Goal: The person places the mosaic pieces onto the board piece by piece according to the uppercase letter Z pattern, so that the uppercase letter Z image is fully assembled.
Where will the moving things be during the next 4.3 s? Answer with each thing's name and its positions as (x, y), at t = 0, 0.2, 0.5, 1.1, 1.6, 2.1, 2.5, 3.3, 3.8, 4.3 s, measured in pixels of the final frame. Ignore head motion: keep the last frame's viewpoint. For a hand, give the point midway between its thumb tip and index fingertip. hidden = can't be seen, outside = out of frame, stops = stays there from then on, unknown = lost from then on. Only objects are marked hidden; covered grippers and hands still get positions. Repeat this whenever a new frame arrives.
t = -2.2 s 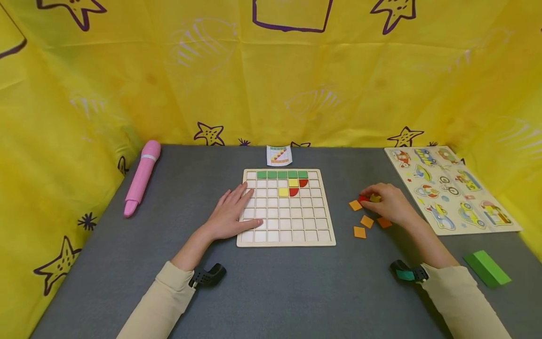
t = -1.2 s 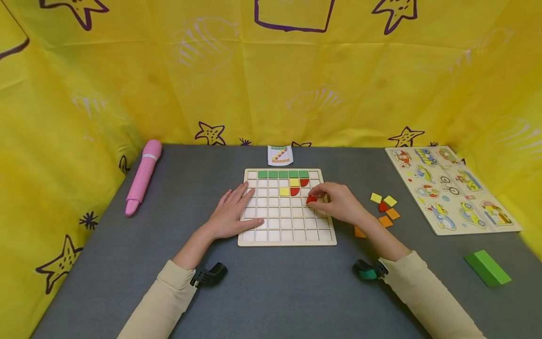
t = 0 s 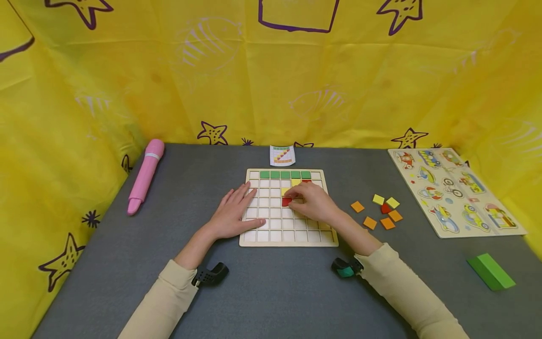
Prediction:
yellow square tile: (379, 200) (379, 200) (379, 200) (380, 199) (372, 198) (359, 195) (328, 194) (285, 203) (276, 202) (275, 202)
right hand: (284, 202) (288, 200) (310, 201) (371, 200) (370, 199) (357, 196) (325, 195) (282, 207) (274, 206) (272, 205)

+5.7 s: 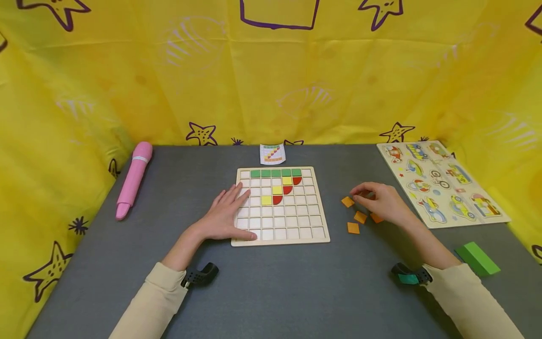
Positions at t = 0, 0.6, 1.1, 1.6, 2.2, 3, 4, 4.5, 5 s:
red quarter-circle tile: hidden (374, 201) (365, 201) (344, 198) (292, 202) (266, 210) stops
right hand: (351, 197) (368, 203) (362, 203) (344, 200) (291, 207) (263, 212) (273, 207) (322, 199) (365, 196)

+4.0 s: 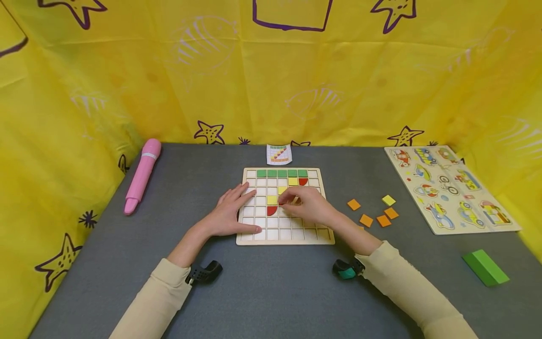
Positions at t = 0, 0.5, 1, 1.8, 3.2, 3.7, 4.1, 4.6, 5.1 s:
yellow square tile: (389, 200) (389, 200) (389, 200) (371, 196) (272, 209) (261, 211) stops
right hand: (279, 207) (328, 201) (372, 199) (367, 196) (268, 212) (257, 214) (262, 212) (300, 207) (344, 204)

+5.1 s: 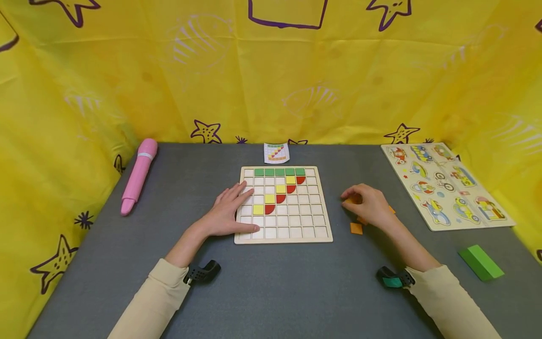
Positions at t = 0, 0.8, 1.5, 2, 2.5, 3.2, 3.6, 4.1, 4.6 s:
orange square tile: (348, 202) (342, 201) (304, 206) (273, 216) (259, 222) stops
right hand: (341, 202) (339, 201) (303, 210) (271, 221) (256, 224) (262, 221) (299, 213) (348, 221) (357, 232)

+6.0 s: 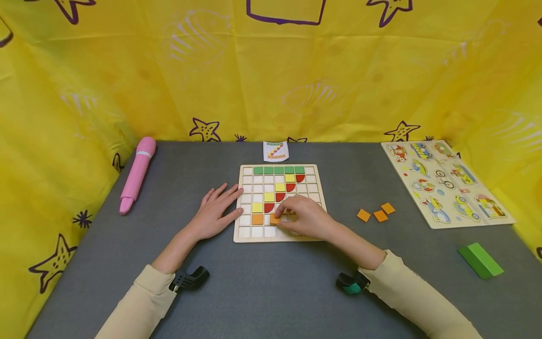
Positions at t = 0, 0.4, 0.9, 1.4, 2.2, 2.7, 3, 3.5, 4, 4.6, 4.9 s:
orange square tile: (363, 216) (363, 216) (363, 216) (363, 216) (363, 215) (357, 213) (337, 211) (299, 217) (282, 219) stops
right hand: (275, 224) (270, 223) (274, 221) (310, 219) (362, 218) (356, 216) (336, 214) (299, 220) (281, 223) (296, 219) (320, 217)

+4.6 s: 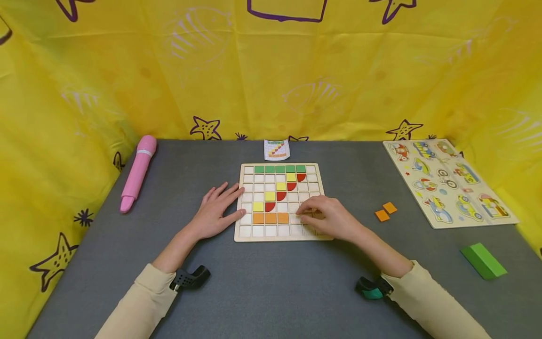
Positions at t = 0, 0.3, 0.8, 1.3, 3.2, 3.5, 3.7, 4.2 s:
orange square tile: (382, 216) (382, 216) (382, 216) (381, 215) (295, 219) stops
right hand: (297, 219) (321, 216) (360, 215) (374, 216) (293, 222) (294, 222) (303, 218) (347, 212)

